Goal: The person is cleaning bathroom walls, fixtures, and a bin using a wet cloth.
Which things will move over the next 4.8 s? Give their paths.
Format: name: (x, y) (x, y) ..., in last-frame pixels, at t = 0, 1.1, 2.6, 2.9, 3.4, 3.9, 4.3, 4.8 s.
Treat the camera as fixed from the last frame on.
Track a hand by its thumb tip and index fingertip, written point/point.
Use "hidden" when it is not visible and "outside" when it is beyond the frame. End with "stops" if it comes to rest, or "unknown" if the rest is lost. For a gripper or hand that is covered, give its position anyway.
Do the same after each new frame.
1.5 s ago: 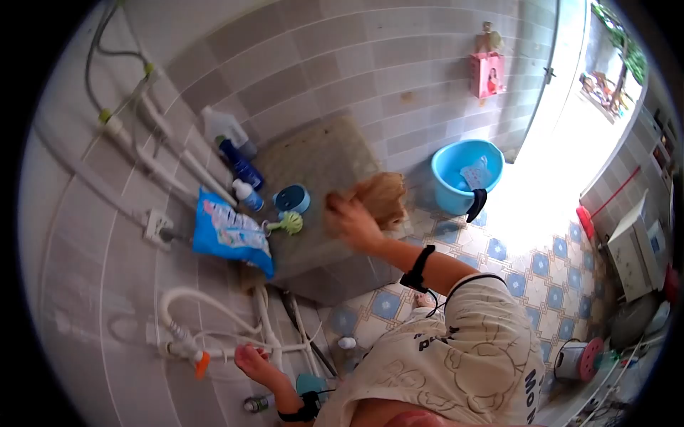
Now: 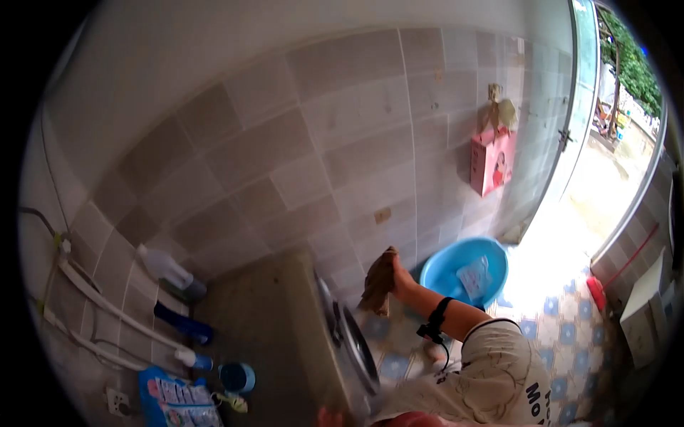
brown cleaning cloth: (378, 281) (278, 117) (195, 97) (294, 53) (398, 42) (358, 129) (320, 175) (275, 197)
left hand: (343, 409)/(329, 401) (351, 283)/(334, 280) (310, 335)/(300, 338) (310, 327)/(305, 333) (311, 331)/(303, 333) (322, 271)/(305, 263) (283, 200)/(289, 193) (287, 216)/(274, 206)
right hand: (396, 252)/(384, 259) (272, 128)/(258, 116) (185, 102)/(173, 98) (287, 55)/(273, 44) (393, 43)/(386, 29) (366, 97)/(345, 102) (315, 137)/(297, 154) (282, 203)/(269, 204)

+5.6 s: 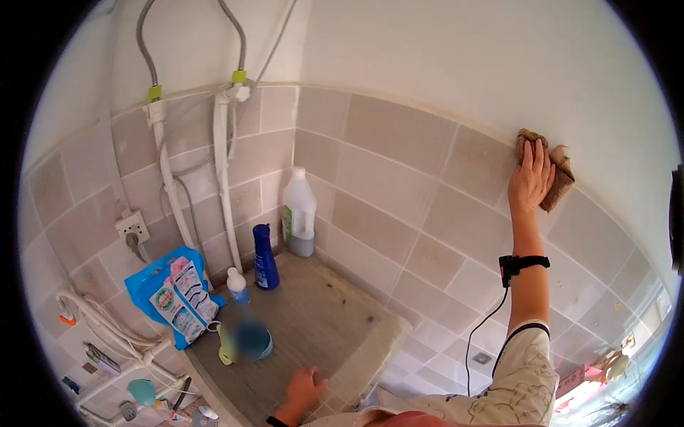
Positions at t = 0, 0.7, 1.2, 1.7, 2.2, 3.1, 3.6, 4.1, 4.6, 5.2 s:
brown cleaning cloth: (547, 168) (344, 84) (327, 100) (312, 114) (404, 136) (622, 260) (613, 219) (659, 281) hidden hidden
right hand: (528, 161)/(531, 139) (316, 78)/(312, 65) unknown

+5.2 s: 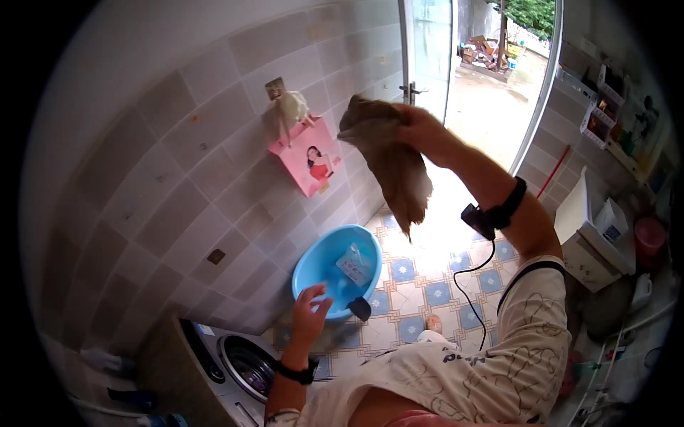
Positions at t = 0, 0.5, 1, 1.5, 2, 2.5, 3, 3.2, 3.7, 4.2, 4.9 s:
brown cleaning cloth: (389, 155) (467, 168) (424, 143) (392, 111) (359, 93) (249, 20) (211, 45) (258, 23) (354, 7) (375, 18) (397, 36)
frosted glass door: (430, 75) (430, 75) (430, 75) (430, 75) (430, 75) (430, 75) (430, 75) (430, 75) (430, 75) (430, 75) (432, 41)
left hand: (330, 298)/(322, 285) (445, 177)/(445, 178) (401, 151)/(395, 153) (390, 116)/(387, 113) (362, 96)/(356, 96) (340, 186)/(324, 198) (334, 205)/(320, 219) (326, 177)/(311, 185) (339, 155)/(325, 158) (351, 138)/(338, 138) (351, 134)/(340, 133)
right hand: (384, 133)/(374, 118) (457, 146)/(447, 143) (432, 118)/(421, 120) (395, 102)/(383, 99) (361, 101)/(353, 80) (228, 26)/(223, 22) (211, 49)/(203, 43) (259, 23)/(253, 16) outside (376, 3)/(367, 2) (392, 25)/(392, 22)

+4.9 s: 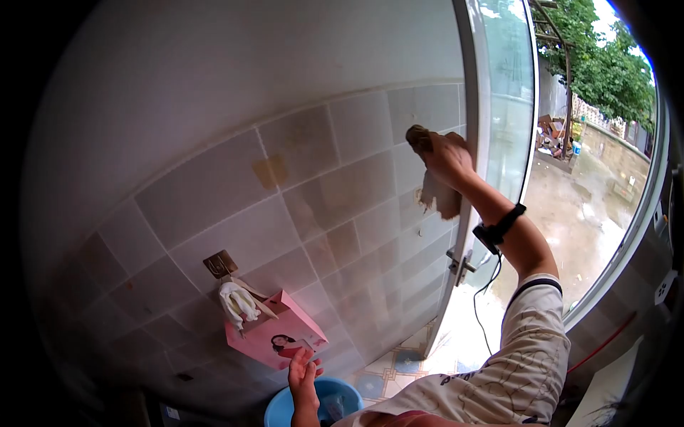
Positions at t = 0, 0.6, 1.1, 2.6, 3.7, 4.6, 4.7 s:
brown cleaning cloth: (436, 171) (286, 81) (285, 96) (492, 85) (497, 168) (593, 398) (598, 424)
frosted glass door: (500, 171) (553, 132) (553, 132) (553, 132) (553, 132) (553, 132) (551, 226)
left hand: (312, 360)/(303, 348) (307, 352)/(298, 342) (351, 310)/(339, 306) (374, 238)/(364, 237) (386, 237)/(377, 229) (536, 341)/(545, 323) (543, 332)/(546, 307)
right hand: (430, 147)/(431, 138) (302, 59)/(293, 49) (287, 129)/(284, 113) (490, 81)/(492, 79) (509, 156)/(501, 151) (608, 383)/(604, 376) (612, 410)/(609, 404)

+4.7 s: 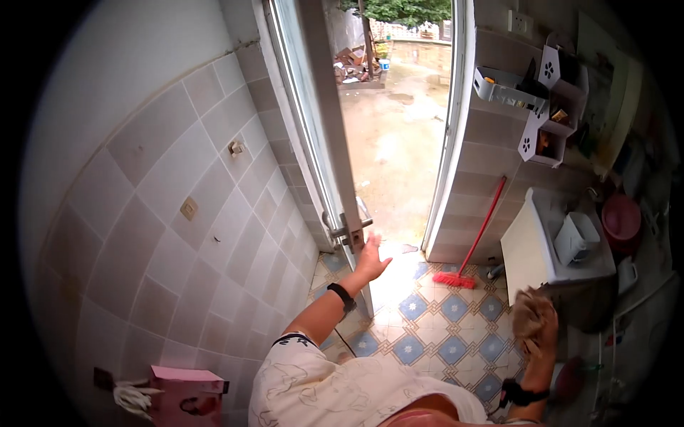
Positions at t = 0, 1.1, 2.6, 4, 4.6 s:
brown cleaning cloth: (530, 318) (599, 278) (251, 266) (226, 164) (226, 142)
frosted glass door: (326, 160) (313, 166) (309, 110) stops
left hand: (391, 259)/(379, 234) (389, 246)/(381, 246) (188, 262)/(177, 254) (142, 287)/(133, 292) (143, 286)/(134, 290)
right hand: (539, 297)/(528, 293) (610, 270)/(602, 260) (254, 259)/(251, 234) (229, 163)/(229, 162) (228, 144)/(227, 141)

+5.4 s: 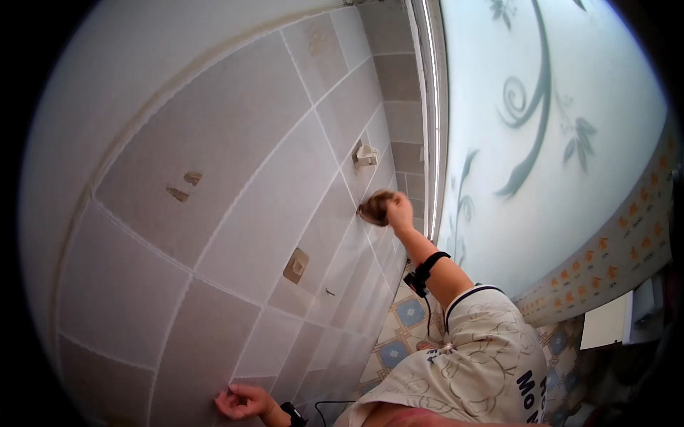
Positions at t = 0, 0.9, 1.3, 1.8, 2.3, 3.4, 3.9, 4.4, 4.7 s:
brown cleaning cloth: (377, 208) (382, 117) (354, 214) (441, 372) (591, 380) hidden (645, 296) (648, 300) (654, 284)
left hand: (229, 384)/(214, 395) (250, 361)/(234, 369) (253, 361)/(233, 376) (269, 361)/(248, 364) (540, 353)/(535, 341) (662, 306)/(660, 301) (660, 288)/(656, 285) (654, 278)/(652, 285) (645, 281)/(646, 283)
right hand: (388, 191)/(388, 189) (384, 126)/(384, 118) (355, 223)/(356, 223) (435, 367)/(436, 360) (596, 377)/(598, 369) unknown

